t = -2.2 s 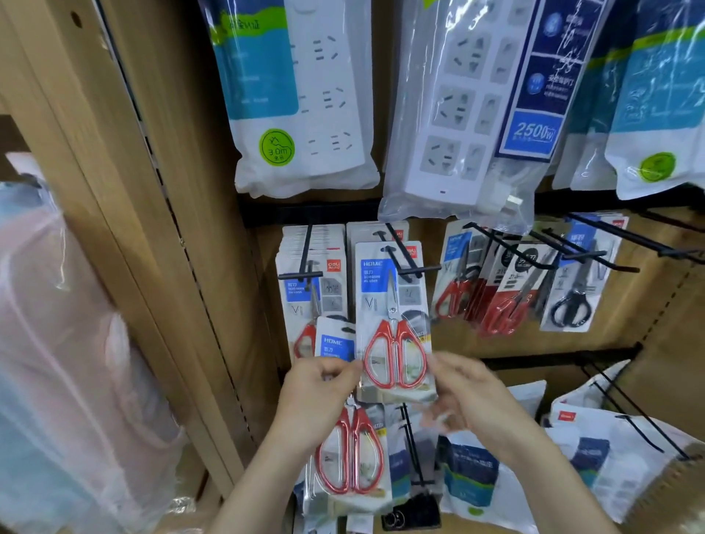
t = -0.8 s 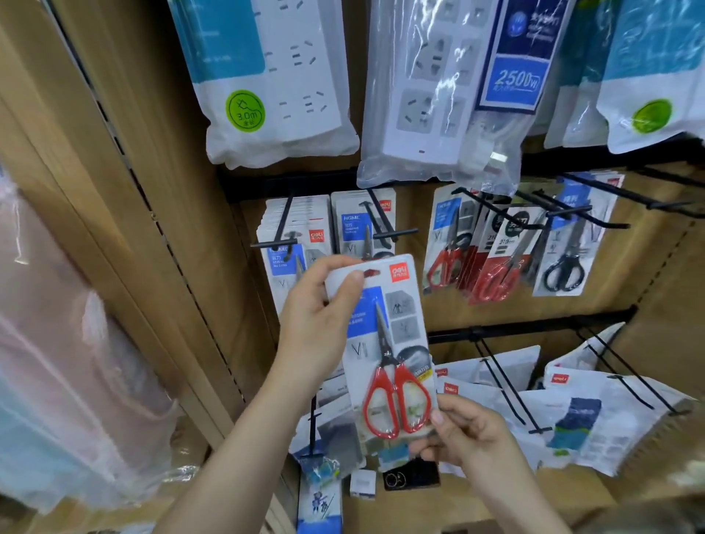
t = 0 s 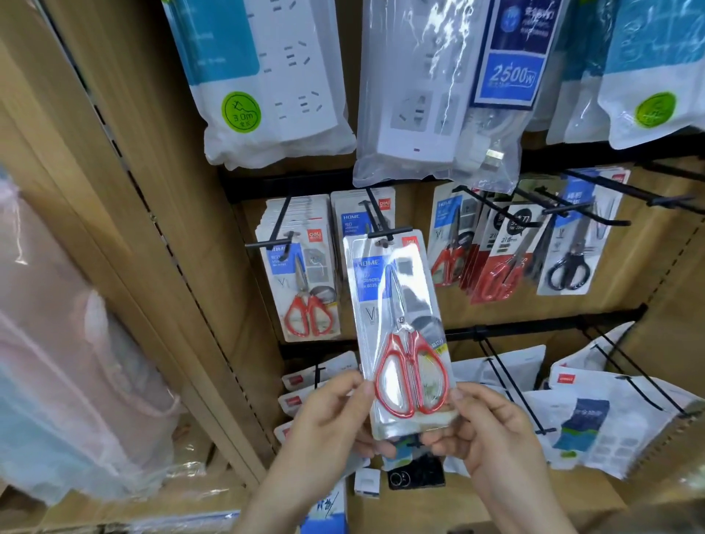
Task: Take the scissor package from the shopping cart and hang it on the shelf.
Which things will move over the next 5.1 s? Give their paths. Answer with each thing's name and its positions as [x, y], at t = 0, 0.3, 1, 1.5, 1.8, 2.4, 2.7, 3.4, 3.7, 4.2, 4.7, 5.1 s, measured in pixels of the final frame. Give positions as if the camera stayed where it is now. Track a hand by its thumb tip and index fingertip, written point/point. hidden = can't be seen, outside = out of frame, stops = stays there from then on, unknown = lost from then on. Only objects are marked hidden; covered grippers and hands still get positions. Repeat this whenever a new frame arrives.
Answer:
red scissors in white and blue package: [399, 334] [387, 324] [376, 272] [368, 253] stops
left hand: [375, 385]/[393, 390] [344, 360]/[352, 390] [337, 338]/[349, 328] [327, 383]/[351, 379] [361, 443]/[391, 451] outside outside outside outside outside outside outside
right hand: [445, 395]/[433, 397] [440, 362]/[408, 380] [411, 289]/[407, 315] [422, 318]/[415, 301] [534, 430]/[514, 427] outside outside outside outside outside outside outside

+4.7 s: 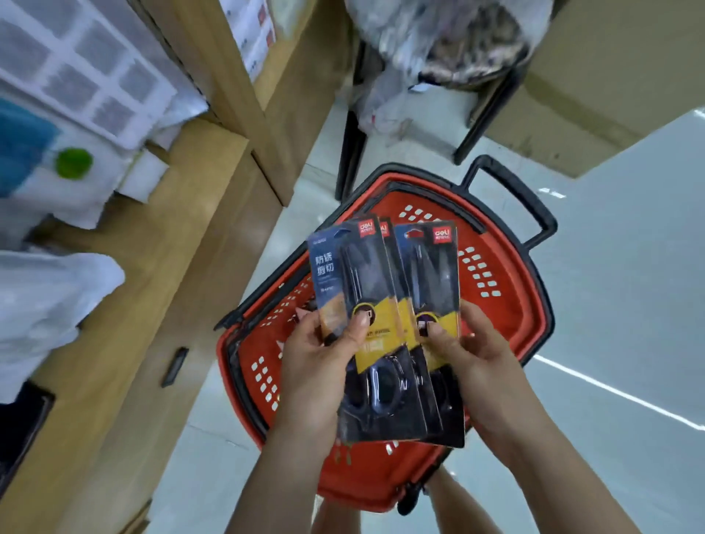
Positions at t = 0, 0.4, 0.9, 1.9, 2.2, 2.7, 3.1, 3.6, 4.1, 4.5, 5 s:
black scissors in blue and yellow package: [405, 325] [559, 443] hidden hidden hidden hidden hidden hidden hidden hidden hidden
left hand: [371, 319]/[360, 308] [445, 519]/[233, 359] unknown

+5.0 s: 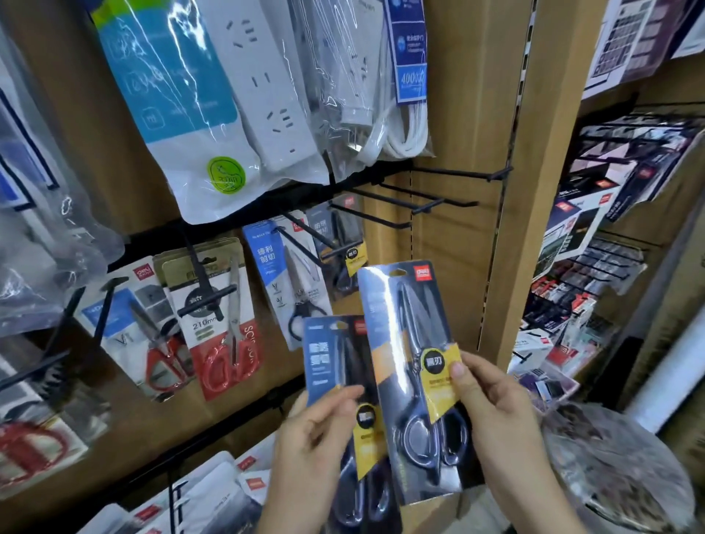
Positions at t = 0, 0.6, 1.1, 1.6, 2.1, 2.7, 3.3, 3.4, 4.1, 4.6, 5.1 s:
black scissors in blue and yellow package: [421, 380] [436, 341] [434, 330] [421, 311] [409, 287] [338, 248] [338, 248] [338, 248] [338, 248] [338, 248] hidden
black scissors in blue and yellow package: [352, 418] [395, 432] [386, 403] [380, 345] [381, 371] [338, 403] [416, 362] [422, 352] [424, 327] [390, 295] [362, 266]
left hand: [355, 402]/[374, 398] [389, 386]/[422, 393] [377, 356]/[405, 371] [382, 251]/[366, 293] [357, 334]/[382, 311] [315, 392]/[330, 343] [390, 335]/[402, 311] [391, 293]/[401, 302] [379, 228]/[381, 262] [356, 268]/[359, 286] [347, 293]/[356, 311]
right hand: [451, 365]/[434, 360] [486, 364]/[462, 356] [481, 345]/[457, 341] [466, 366]/[446, 375] [468, 337]/[457, 342] [404, 345]/[408, 330] [448, 427]/[417, 398] [456, 414]/[429, 390] [472, 367]/[468, 390] [449, 343]/[427, 340] [409, 314]/[396, 303]

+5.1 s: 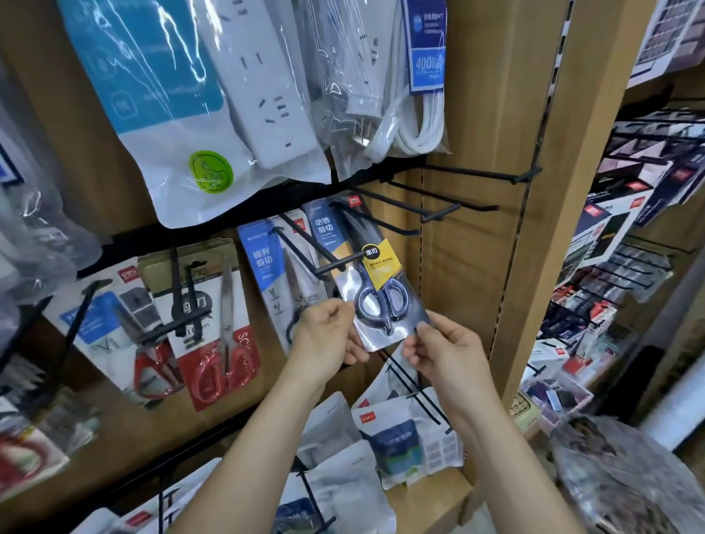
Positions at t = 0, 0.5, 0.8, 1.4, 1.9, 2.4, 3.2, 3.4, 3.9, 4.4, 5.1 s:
black scissors in blue and yellow package: [367, 271] [349, 258] stops
left hand: [348, 302]/[357, 322] [333, 399]/[355, 398] outside outside outside outside outside outside outside outside outside
right hand: [416, 327]/[402, 315] [461, 426]/[447, 405] outside outside outside outside outside outside outside outside unknown

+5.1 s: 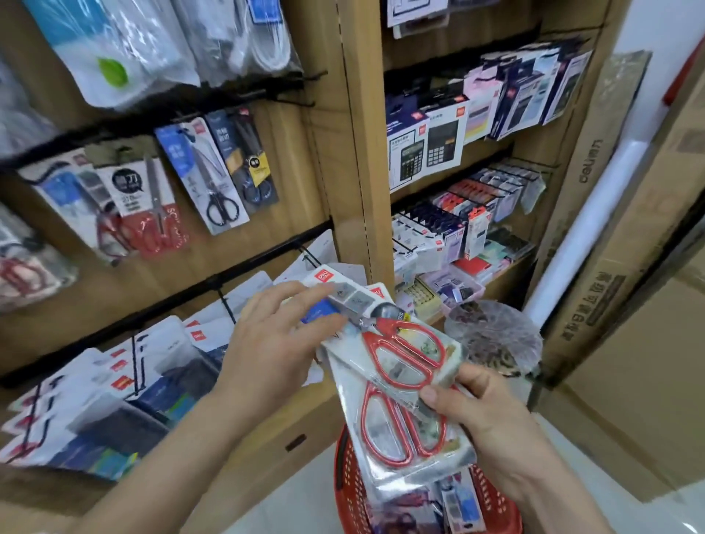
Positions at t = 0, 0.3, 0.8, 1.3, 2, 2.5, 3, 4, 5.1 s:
red scissors in white and blue package: [380, 336] [349, 308] [156, 318] outside outside outside outside outside outside
red scissors in white and blue package: [399, 418] [368, 402] [157, 421] [40, 361] [27, 320] [12, 313] [19, 305] outside outside
large red scissors in red, white and gold package: [435, 394] [430, 377] [210, 388] [78, 373] [67, 327] [61, 315] [64, 311] outside outside
left hand: [312, 315]/[342, 312] [327, 341]/[305, 316] [125, 350]/[149, 346] outside outside outside outside outside outside
right hand: [413, 406]/[409, 385] [377, 388]/[381, 376] [147, 424]/[161, 396] [46, 391]/[28, 383] [36, 344]/[24, 342] [25, 330]/[13, 326] [34, 329]/[10, 316] outside outside

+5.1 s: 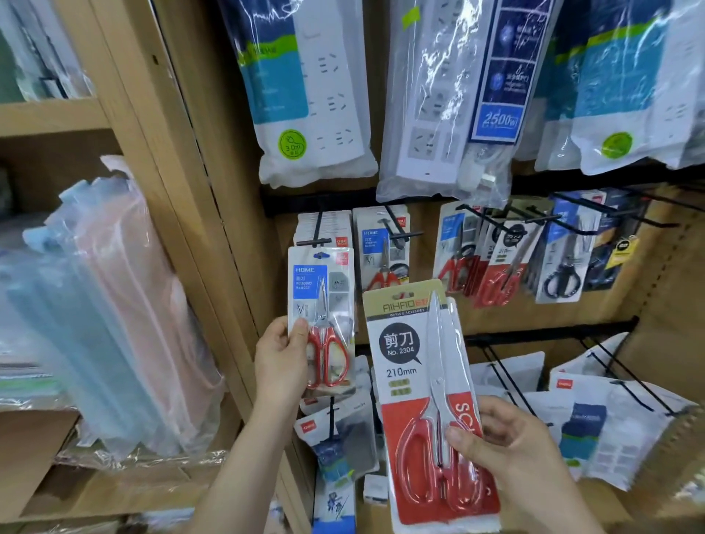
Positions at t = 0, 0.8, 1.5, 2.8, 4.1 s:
red scissors in white and blue package: [322, 319] [326, 287] stops
large red scissors in red, white and gold package: [430, 402] [416, 394] [405, 394] [592, 316] [523, 263]
pair of white scissor packages: hidden [460, 398] [515, 414] [652, 359] [661, 342]
left hand: [300, 316]/[308, 319] [408, 414]/[392, 394] [388, 415]/[389, 400] [577, 330]/[574, 326] [517, 311]/[515, 281]
right hand: [441, 446]/[441, 412] [448, 404]/[436, 399] [567, 413]/[556, 411] [647, 359]/[643, 350] [672, 342]/[671, 330]

